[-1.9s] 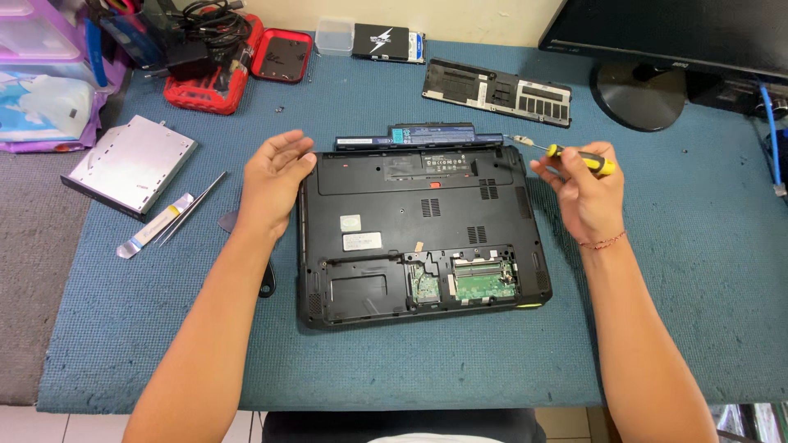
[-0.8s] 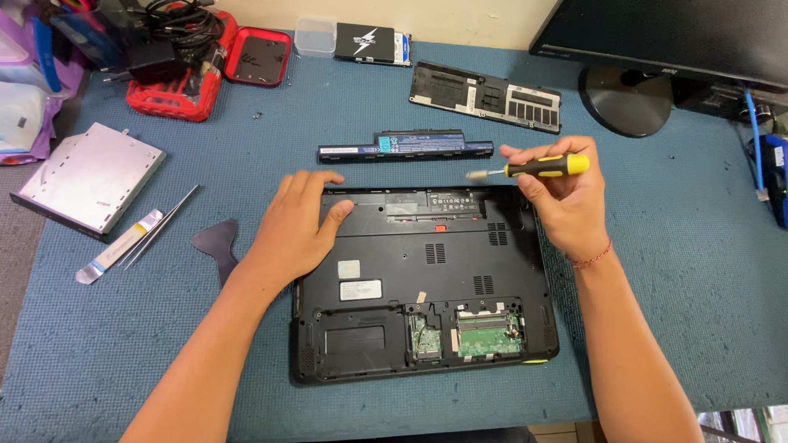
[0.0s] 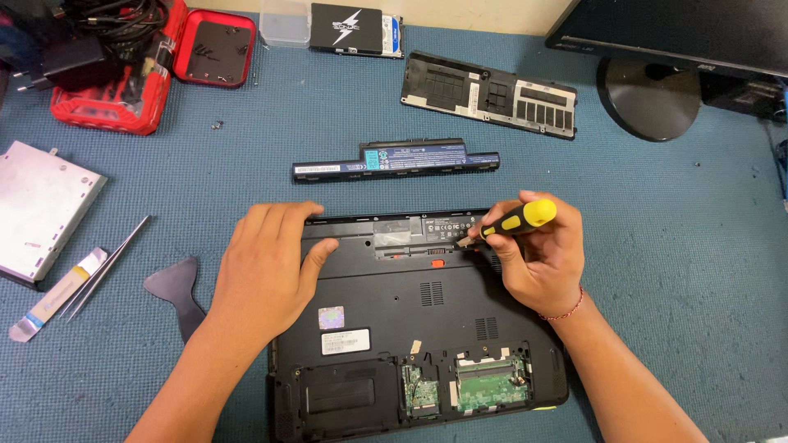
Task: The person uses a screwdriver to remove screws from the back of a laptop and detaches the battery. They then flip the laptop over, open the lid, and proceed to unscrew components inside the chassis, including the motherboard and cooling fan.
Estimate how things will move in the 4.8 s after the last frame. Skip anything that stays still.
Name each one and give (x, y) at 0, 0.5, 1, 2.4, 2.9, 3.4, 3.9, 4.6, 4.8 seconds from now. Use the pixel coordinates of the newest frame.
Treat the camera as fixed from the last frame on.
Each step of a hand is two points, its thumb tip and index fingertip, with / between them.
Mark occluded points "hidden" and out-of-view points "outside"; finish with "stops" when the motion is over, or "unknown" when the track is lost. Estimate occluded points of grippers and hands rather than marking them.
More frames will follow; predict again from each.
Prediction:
yellow and black screwdriver: (508, 224) (497, 229) (492, 228) (487, 237) (492, 231) (491, 230) (493, 246) (496, 240) (489, 238)
left hand: (333, 241)/(317, 211) (332, 240)/(318, 211) (412, 261)/(436, 221) (516, 239)/(530, 248) (535, 240)/(488, 226) (511, 254)/(538, 245) (547, 246)/(494, 238) (525, 241)/(501, 235) (537, 230)/(505, 212)
right hand: (489, 237)/(524, 194) (476, 241)/(501, 215) (480, 235)/(469, 220) (480, 232)/(474, 228) (457, 250)/(503, 198) (480, 231)/(476, 219) (459, 262)/(475, 235) (474, 260)/(489, 204) (454, 259)/(489, 221)

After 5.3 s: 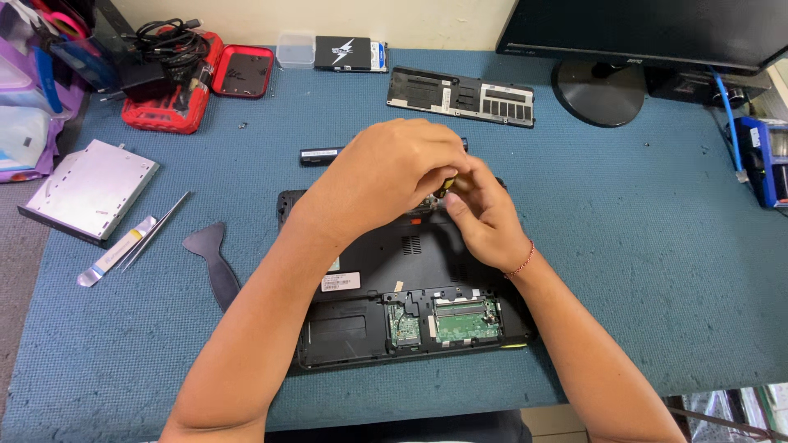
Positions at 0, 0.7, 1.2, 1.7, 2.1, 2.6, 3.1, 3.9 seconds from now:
yellow and black screwdriver: (443, 187) (441, 176) (449, 184) (493, 153) (508, 150) (505, 156) (503, 166) (511, 161)
left hand: (454, 173)/(459, 176) (447, 185)/(474, 160) (479, 177)/(435, 172) (409, 185)/(410, 175) (405, 182)/(403, 183) (443, 185)/(444, 166) (431, 168)/(429, 165) (442, 137)/(433, 142)
right hand: (447, 193)/(442, 161) (444, 187)/(442, 159) (431, 199)/(438, 191) (486, 169)/(501, 130) (506, 162)/(525, 131) (499, 168)/(516, 135) (495, 176)/(521, 159) (502, 170)/(525, 150)

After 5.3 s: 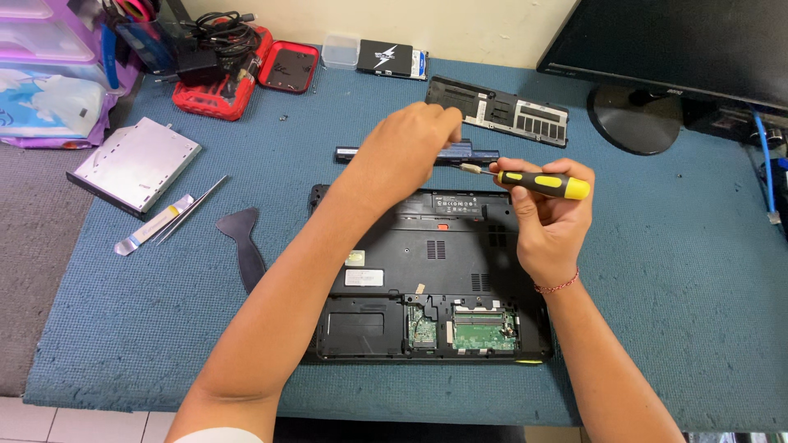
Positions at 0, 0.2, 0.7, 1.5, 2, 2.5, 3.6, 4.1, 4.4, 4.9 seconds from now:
yellow and black screwdriver: (532, 181) (531, 180) (508, 179) (534, 170) (665, 138) (547, 187) (517, 179) (523, 180) (516, 183) (554, 170)
left hand: (443, 143)/(442, 144) (369, 111)/(378, 114) (318, 112)/(319, 118) (308, 117)/(316, 109) (398, 145)/(401, 139) (445, 282)/(450, 219) (416, 194)/(415, 187) stops
right hand: (519, 183)/(545, 172) (517, 186)/(544, 174) (497, 188)/(517, 174) (520, 180)/(542, 164) (648, 157)/(674, 128) (525, 195)/(537, 181) (517, 194)/(528, 203) (516, 195)/(526, 202) (514, 195)/(518, 202) (550, 181)/(558, 190)

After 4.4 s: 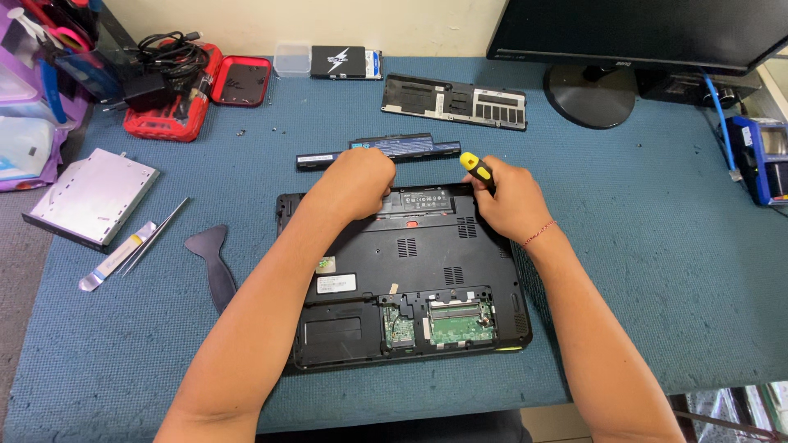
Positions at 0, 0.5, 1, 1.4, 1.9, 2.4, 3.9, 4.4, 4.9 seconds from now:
black laptop: (401, 276) (398, 273) (411, 280) (401, 279) (402, 272) (382, 269) (385, 231) stops
yellow and black screwdriver: (478, 171) (515, 153) (515, 181) (518, 175) (518, 175) hidden hidden hidden (567, 133)
left hand: (384, 193)/(382, 189) (383, 193)/(380, 191) (417, 238)/(413, 203) (315, 206)/(317, 188) (256, 182)/(279, 177) (227, 166)/(247, 156) (266, 184)/(287, 173) (265, 189)/(282, 172) (269, 190)/(283, 169)
right hand: (477, 182)/(481, 189) (511, 164)/(521, 173) (510, 187)/(520, 155) (498, 184)/(503, 169) (476, 192)/(482, 186) (477, 187)/(485, 166) (518, 149)/(549, 150) (535, 145)/(551, 133) (555, 147)/(569, 130)

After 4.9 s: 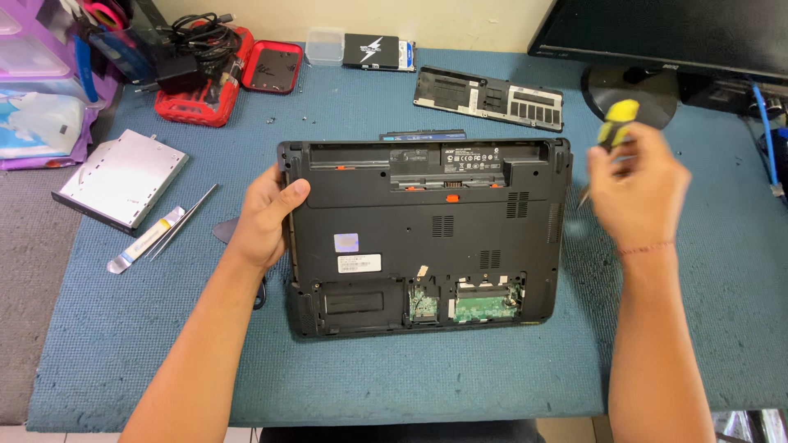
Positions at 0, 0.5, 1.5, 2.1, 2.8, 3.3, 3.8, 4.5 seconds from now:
yellow and black screwdriver: (609, 138) (510, 184) (473, 181) (510, 172) (507, 158) (471, 180) (537, 174) (658, 137)
left hand: (305, 183)/(318, 161) (321, 167)/(325, 176) (319, 171)/(324, 177) (321, 172)/(327, 177) (321, 173)/(328, 176) (320, 173)/(327, 176) (317, 175)/(327, 166) (301, 209)/(315, 168)
right hand: (598, 151)/(615, 135) (490, 191)/(517, 169) (458, 184)/(474, 162) (484, 182)/(509, 154) (490, 166)/(507, 143) (453, 189)/(470, 166) (507, 176)/(543, 160) (670, 130)/(653, 133)

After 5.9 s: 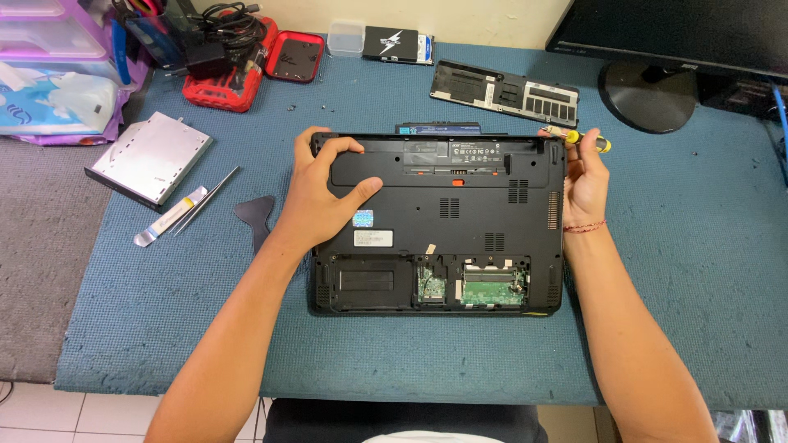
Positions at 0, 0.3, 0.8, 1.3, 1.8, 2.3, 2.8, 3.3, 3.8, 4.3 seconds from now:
black laptop: (437, 223) (435, 227) (435, 231) (434, 232) (435, 232) (431, 234) (435, 246) (434, 242) (447, 233) (451, 222)
yellow and black screwdriver: (577, 138) (571, 142) (569, 146) (567, 146) (568, 146) (562, 146) (623, 191) (575, 308) (611, 296) (632, 255)
left hand: (380, 180)/(360, 149) (375, 185)/(362, 153) (372, 186)/(367, 156) (370, 189)/(360, 161) (369, 187)/(363, 160) (370, 197)/(352, 154) (356, 239)/(344, 185) (352, 326)/(352, 299) (328, 281)/(326, 288) (334, 245)/(283, 212)
right hand: (596, 130)/(556, 131) (586, 131)/(547, 135) (581, 134)/(555, 139) (580, 135)/(558, 138) (581, 133)/(556, 138) (561, 135)/(558, 137) (617, 188)/(624, 180) (541, 324)/(554, 295) (574, 295)/(579, 277) (597, 227)/(614, 228)

